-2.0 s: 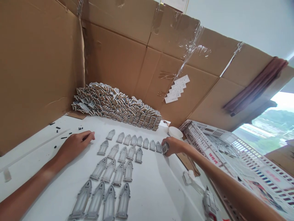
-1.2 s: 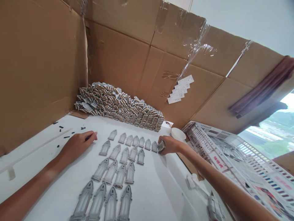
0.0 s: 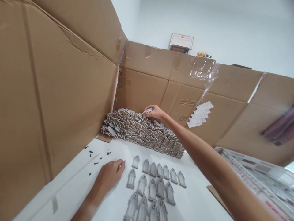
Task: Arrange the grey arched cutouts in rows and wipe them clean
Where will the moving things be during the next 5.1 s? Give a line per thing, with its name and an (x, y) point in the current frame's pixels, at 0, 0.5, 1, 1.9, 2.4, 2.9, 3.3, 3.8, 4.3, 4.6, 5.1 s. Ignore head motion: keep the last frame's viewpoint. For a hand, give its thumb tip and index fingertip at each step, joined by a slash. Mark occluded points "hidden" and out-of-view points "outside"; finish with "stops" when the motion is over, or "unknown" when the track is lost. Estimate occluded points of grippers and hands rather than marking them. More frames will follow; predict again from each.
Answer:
stack of grey arched cutouts: (148, 111) (148, 117) (152, 120) hidden hidden hidden hidden hidden hidden hidden hidden
stack of grey arched cutouts: (181, 179) (181, 179) (181, 179) (180, 175) (179, 173) (172, 171) (172, 171) (167, 163) (166, 166) (166, 167) (160, 164)
right hand: (143, 116)/(145, 111) (144, 120)/(145, 115) (145, 122)/(148, 117) (183, 189)/(176, 166) (183, 184)/(177, 172) (176, 183)/(170, 165) (176, 183)/(168, 166) (171, 176)/(162, 159) (169, 181)/(161, 164) (169, 178)/(162, 163) (163, 177)/(156, 160)

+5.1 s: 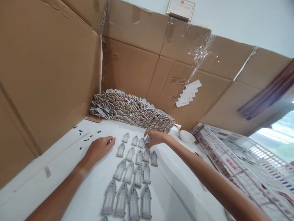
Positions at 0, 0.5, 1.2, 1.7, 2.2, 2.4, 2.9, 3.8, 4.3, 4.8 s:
stack of grey arched cutouts: (148, 140) (147, 139) (141, 137) (135, 135) (135, 137) (136, 138) (169, 139) (178, 126) (175, 127) (179, 134)
right hand: (149, 149)/(144, 137) (147, 149)/(143, 137) (141, 149)/(137, 136) (134, 146)/(131, 133) (134, 147)/(133, 135) (135, 146)/(133, 134) (164, 149)/(161, 138) (174, 134)/(168, 125) (171, 133)/(168, 127) unknown

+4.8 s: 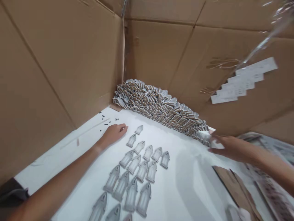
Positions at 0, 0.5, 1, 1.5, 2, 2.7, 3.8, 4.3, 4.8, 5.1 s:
stack of grey arched cutouts: (165, 160) (164, 157) (164, 156) (165, 155) (167, 156) (158, 150) (150, 147) (146, 143) (140, 141) (132, 135)

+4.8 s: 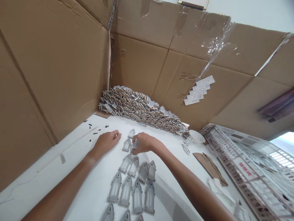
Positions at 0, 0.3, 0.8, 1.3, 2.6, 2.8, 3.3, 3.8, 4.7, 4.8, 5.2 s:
stack of grey arched cutouts: (136, 144) (127, 140) (127, 143) (136, 143) (157, 165) (169, 132) (151, 91) (153, 103) hidden hidden hidden
right hand: (134, 155)/(132, 142) (126, 150)/(124, 138) (126, 155)/(124, 141) (138, 158)/(133, 144) (159, 178)/(151, 157) (168, 142)/(163, 130) (149, 97)/(148, 91) (153, 106)/(152, 99) (154, 169)/(148, 155) (153, 174)/(148, 159) (143, 178)/(143, 161)

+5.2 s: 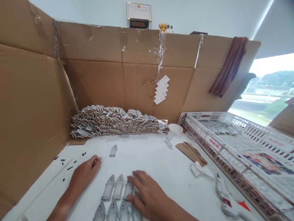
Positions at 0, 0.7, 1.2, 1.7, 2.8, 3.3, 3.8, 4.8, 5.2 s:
stack of grey arched cutouts: (129, 190) (127, 186) (127, 188) (127, 189) (132, 190) (137, 187) (142, 204) (124, 192) (121, 187)
left hand: (99, 159)/(97, 165) (99, 157)/(97, 163) (100, 157)/(97, 164) (99, 158)/(97, 165) (102, 160)/(100, 165) (103, 161)/(101, 164) stops
right hand: (129, 199)/(127, 179) (127, 194)/(126, 176) (129, 195)/(127, 177) (130, 195)/(127, 178) (128, 201)/(131, 184) (135, 199)/(133, 176) (146, 218)/(135, 195) (125, 205)/(118, 191) (118, 200)/(117, 184)

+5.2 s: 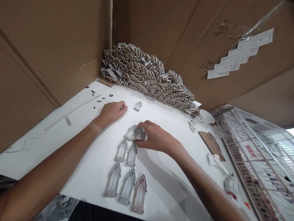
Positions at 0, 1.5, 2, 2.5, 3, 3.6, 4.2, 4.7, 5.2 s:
stack of grey arched cutouts: (140, 134) (136, 108) (134, 104) (110, 81) (91, 77) (100, 78) stops
left hand: (125, 108)/(123, 110) (123, 107)/(122, 111) (121, 108)/(121, 111) (122, 108)/(122, 111) (122, 108)/(124, 111) (122, 107)/(122, 109) (119, 99)/(120, 97) (127, 100)/(127, 98) (134, 112)/(137, 110)
right hand: (136, 143)/(137, 131) (135, 117)/(134, 107) (134, 113)/(132, 102) (110, 90)/(107, 79) (90, 84)/(90, 73) (111, 85)/(113, 78) (144, 165)/(143, 154) (137, 165)/(133, 142) (136, 166)/(130, 151)

